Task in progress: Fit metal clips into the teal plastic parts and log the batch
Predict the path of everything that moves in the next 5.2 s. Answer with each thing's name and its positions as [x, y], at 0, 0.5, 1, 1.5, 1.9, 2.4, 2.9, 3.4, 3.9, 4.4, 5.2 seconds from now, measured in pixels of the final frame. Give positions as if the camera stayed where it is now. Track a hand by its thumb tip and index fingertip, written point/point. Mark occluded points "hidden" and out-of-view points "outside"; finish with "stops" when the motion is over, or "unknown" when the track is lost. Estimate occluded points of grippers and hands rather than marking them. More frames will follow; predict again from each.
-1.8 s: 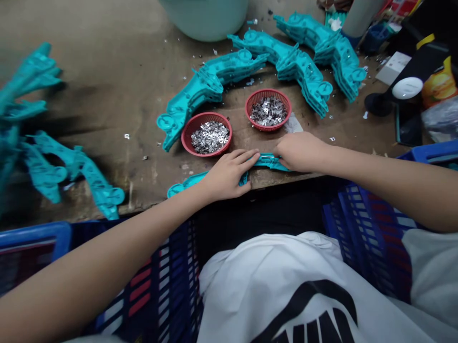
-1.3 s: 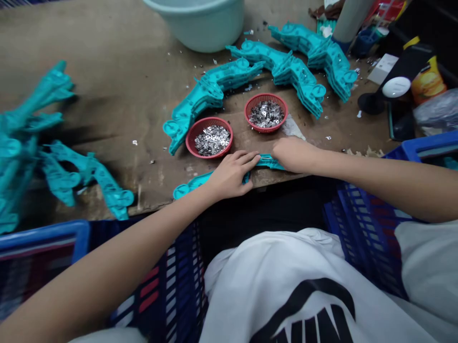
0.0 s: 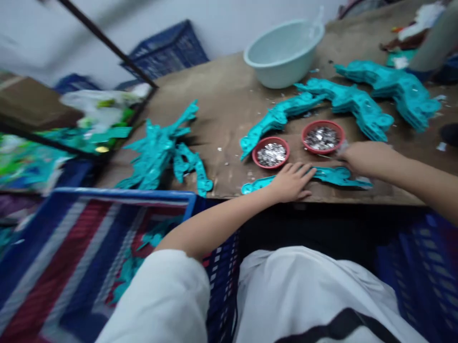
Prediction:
teal plastic part: [195, 164] [188, 167] [172, 154] [307, 143] [293, 169] [290, 173] stops
thin metal tool: [339, 154] [363, 156] [363, 156] [363, 156] [363, 156] [363, 156] [363, 156] hidden hidden hidden hidden
left hand: [309, 196]/[313, 173] [210, 161]/[199, 166] [186, 127]/[164, 120] [308, 164]/[321, 149] [264, 180]/[261, 172] [266, 183]/[263, 177] [266, 173]/[254, 170] [265, 155]/[265, 159] [269, 151]/[268, 150] [278, 151]/[278, 154] [304, 159]/[298, 151]

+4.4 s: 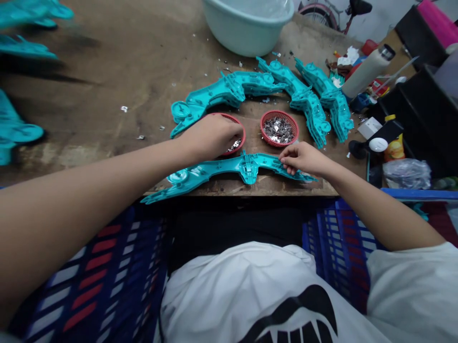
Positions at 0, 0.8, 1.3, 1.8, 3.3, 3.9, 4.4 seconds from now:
thin metal tool: hidden hidden hidden hidden [277, 169] [275, 165] [292, 150]
left hand: [236, 138]/[234, 142] [268, 154]/[262, 144] [271, 168]/[272, 159] [254, 181]/[269, 163] [260, 181]/[268, 158] [257, 180]/[268, 160] [257, 179]/[271, 156]
right hand: [275, 164]/[279, 163] [270, 151]/[269, 146] [273, 159]/[271, 162] [274, 156]/[270, 160] [281, 170]/[279, 172] [281, 168]/[280, 172] [290, 156]/[287, 157]

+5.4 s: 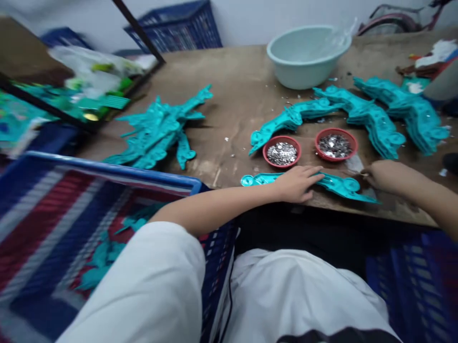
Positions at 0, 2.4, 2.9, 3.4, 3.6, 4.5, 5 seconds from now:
teal plastic part: [309, 178] [297, 180] [297, 180] [297, 180] [297, 180] hidden hidden
teal plastic part: hidden hidden [270, 90] [367, 110] [373, 127] [298, 177] [300, 180]
thin metal tool: [358, 174] [368, 169] stops
right hand: [359, 171]/[358, 174] [329, 183]/[322, 175] [342, 168]/[354, 125] [341, 161]/[338, 153] [330, 190]/[326, 182] [322, 189]/[315, 164] [347, 150]/[339, 146]

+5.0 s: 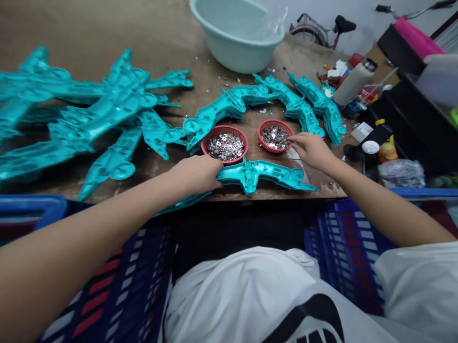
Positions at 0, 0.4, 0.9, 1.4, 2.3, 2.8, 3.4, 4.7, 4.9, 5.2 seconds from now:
left hand: [217, 184]/[215, 173] [216, 185]/[216, 176] [221, 185]/[220, 176] [225, 184]/[217, 175] [225, 185]/[220, 172] [226, 184]/[220, 173] [226, 184]/[226, 180] stops
right hand: [289, 144]/[282, 139] [276, 143]/[273, 142] [290, 148]/[285, 144] [290, 166]/[281, 166] [286, 166]/[281, 169] [285, 172]/[283, 173] [230, 144]/[229, 147] [233, 144]/[234, 140] [244, 144]/[242, 142] [282, 161]/[280, 165]

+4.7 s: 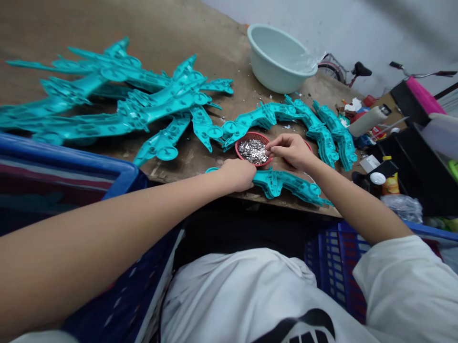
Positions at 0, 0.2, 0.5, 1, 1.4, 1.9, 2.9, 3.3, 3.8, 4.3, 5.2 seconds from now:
teal plastic part: [271, 182] [272, 182] [272, 181] [269, 181] [270, 181] [266, 181] [266, 181] [260, 180] [261, 177] stops
thin metal tool: hidden hidden hidden hidden hidden [317, 175] [291, 180] [291, 179] [293, 176] hidden hidden
left hand: [251, 186]/[248, 177] [249, 186]/[247, 178] [247, 186]/[246, 179] [242, 185]/[237, 176] [244, 184]/[238, 174] [241, 184]/[236, 174] [258, 188]/[256, 171] [276, 191]/[280, 173] [271, 182]/[282, 173] stops
right hand: [267, 151]/[267, 149] [276, 153]/[273, 151] [304, 174]/[300, 177] [297, 176]/[291, 180] [295, 177]/[291, 180] [316, 169]/[309, 168] [295, 185]/[290, 186] [298, 184]/[292, 186] [299, 183]/[293, 187] [307, 170]/[302, 169] [298, 172]/[296, 173]

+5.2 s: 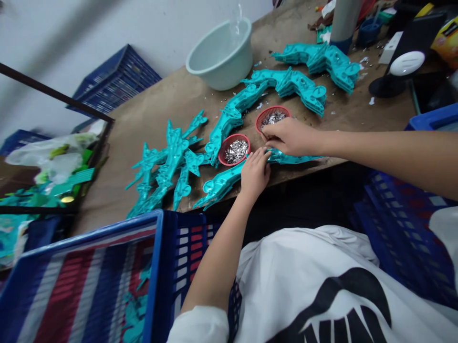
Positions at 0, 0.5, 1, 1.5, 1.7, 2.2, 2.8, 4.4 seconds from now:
left hand: [265, 163]/[272, 153] [267, 164]/[270, 151] [257, 157]/[263, 152] [264, 158]/[269, 155] [263, 160]/[267, 156] [261, 158]/[265, 157] [262, 158]/[263, 157] [238, 175]/[231, 166]
right hand: [268, 143]/[268, 146] [271, 139]/[268, 143] [277, 161]/[273, 149] [279, 161]/[275, 151] [279, 161]/[274, 149] [278, 162]/[272, 149] [278, 161]/[272, 149] [284, 163]/[273, 145]

